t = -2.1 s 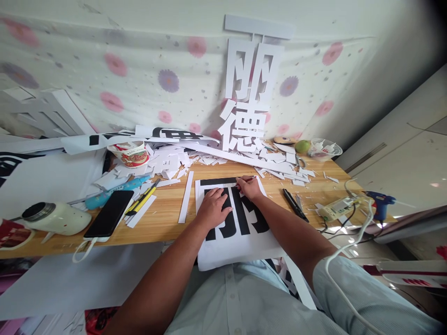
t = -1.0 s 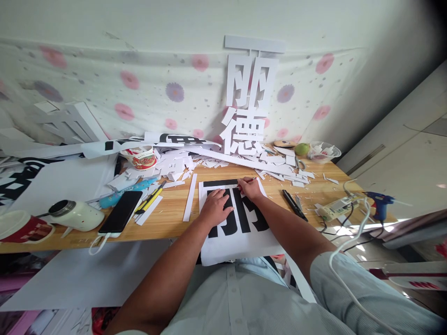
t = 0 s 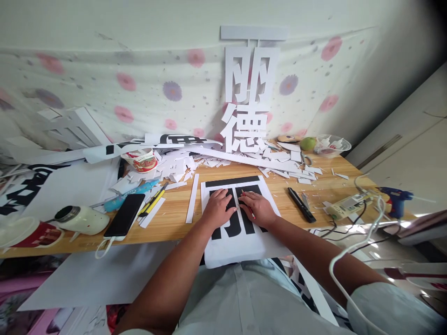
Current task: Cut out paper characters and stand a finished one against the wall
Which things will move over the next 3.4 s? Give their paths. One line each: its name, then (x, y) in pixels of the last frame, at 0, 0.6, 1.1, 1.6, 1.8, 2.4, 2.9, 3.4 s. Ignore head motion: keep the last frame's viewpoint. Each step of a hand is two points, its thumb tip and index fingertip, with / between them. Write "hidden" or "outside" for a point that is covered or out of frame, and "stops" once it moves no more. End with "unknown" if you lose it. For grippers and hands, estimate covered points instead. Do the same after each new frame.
narrow white strip: (193, 198) (193, 198) (191, 195) (223, 179) (233, 183) (232, 184) (235, 184) (236, 184)
left hand: (235, 208)/(234, 197) (207, 205)/(209, 200) (185, 205)/(187, 193) (210, 187)/(216, 185) (221, 185)/(226, 185) (210, 189)/(213, 187) (214, 187)/(217, 188) (214, 187)/(217, 188)

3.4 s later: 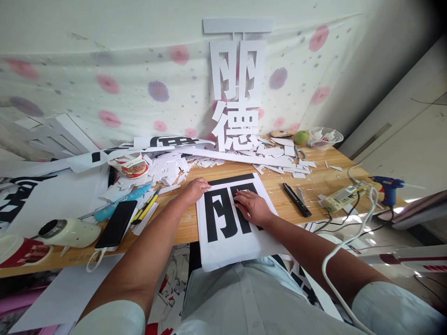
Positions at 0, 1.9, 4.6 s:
right hand: (237, 205)/(233, 202) (237, 205)/(232, 202) (253, 183)/(246, 181)

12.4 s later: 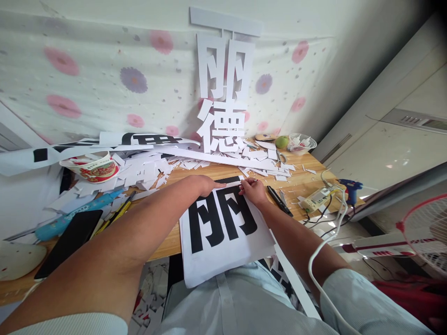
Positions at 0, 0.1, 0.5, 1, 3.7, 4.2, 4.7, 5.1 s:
left hand: (203, 198)/(223, 185) (203, 198)/(222, 185) (204, 198)/(222, 185) (206, 197)/(224, 185) (206, 197)/(224, 185) (211, 199)/(222, 185) (217, 195)/(226, 191) (218, 191)/(234, 186)

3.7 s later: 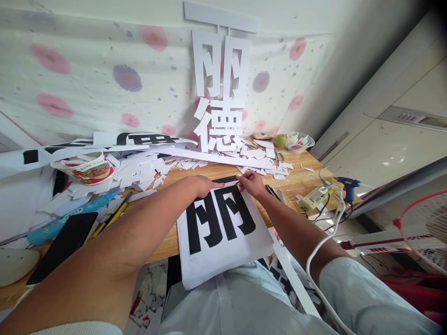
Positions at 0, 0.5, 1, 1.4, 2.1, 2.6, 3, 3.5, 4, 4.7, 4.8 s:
thin metal craft knife: (242, 173) (242, 174) (242, 173) (242, 174) (237, 183) (236, 183) (242, 175) (243, 174) (242, 175) (237, 183) (240, 180)
left hand: (204, 198)/(222, 185) (209, 199)/(220, 185) (215, 195)/(224, 191) (216, 191)/(232, 185) (216, 195)/(232, 184) (215, 194)/(232, 185) (217, 193)/(232, 184) (216, 193)/(233, 184) (214, 191)/(231, 184) (220, 192)/(232, 184) (218, 193)/(232, 184)

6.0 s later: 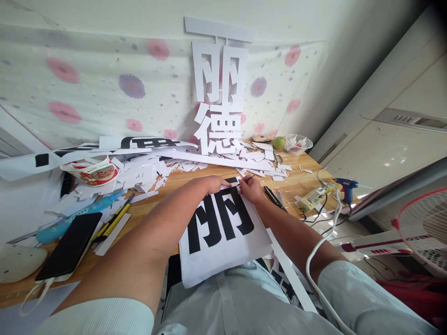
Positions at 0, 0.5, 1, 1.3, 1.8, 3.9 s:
thin metal craft knife: (242, 176) (241, 181) (230, 186) (228, 187) (229, 186) (236, 182)
right hand: (239, 180)/(240, 185) (235, 178)/(239, 185) (221, 187)/(224, 190) (220, 188)/(223, 191) (221, 187)/(223, 191) (236, 190)/(231, 184)

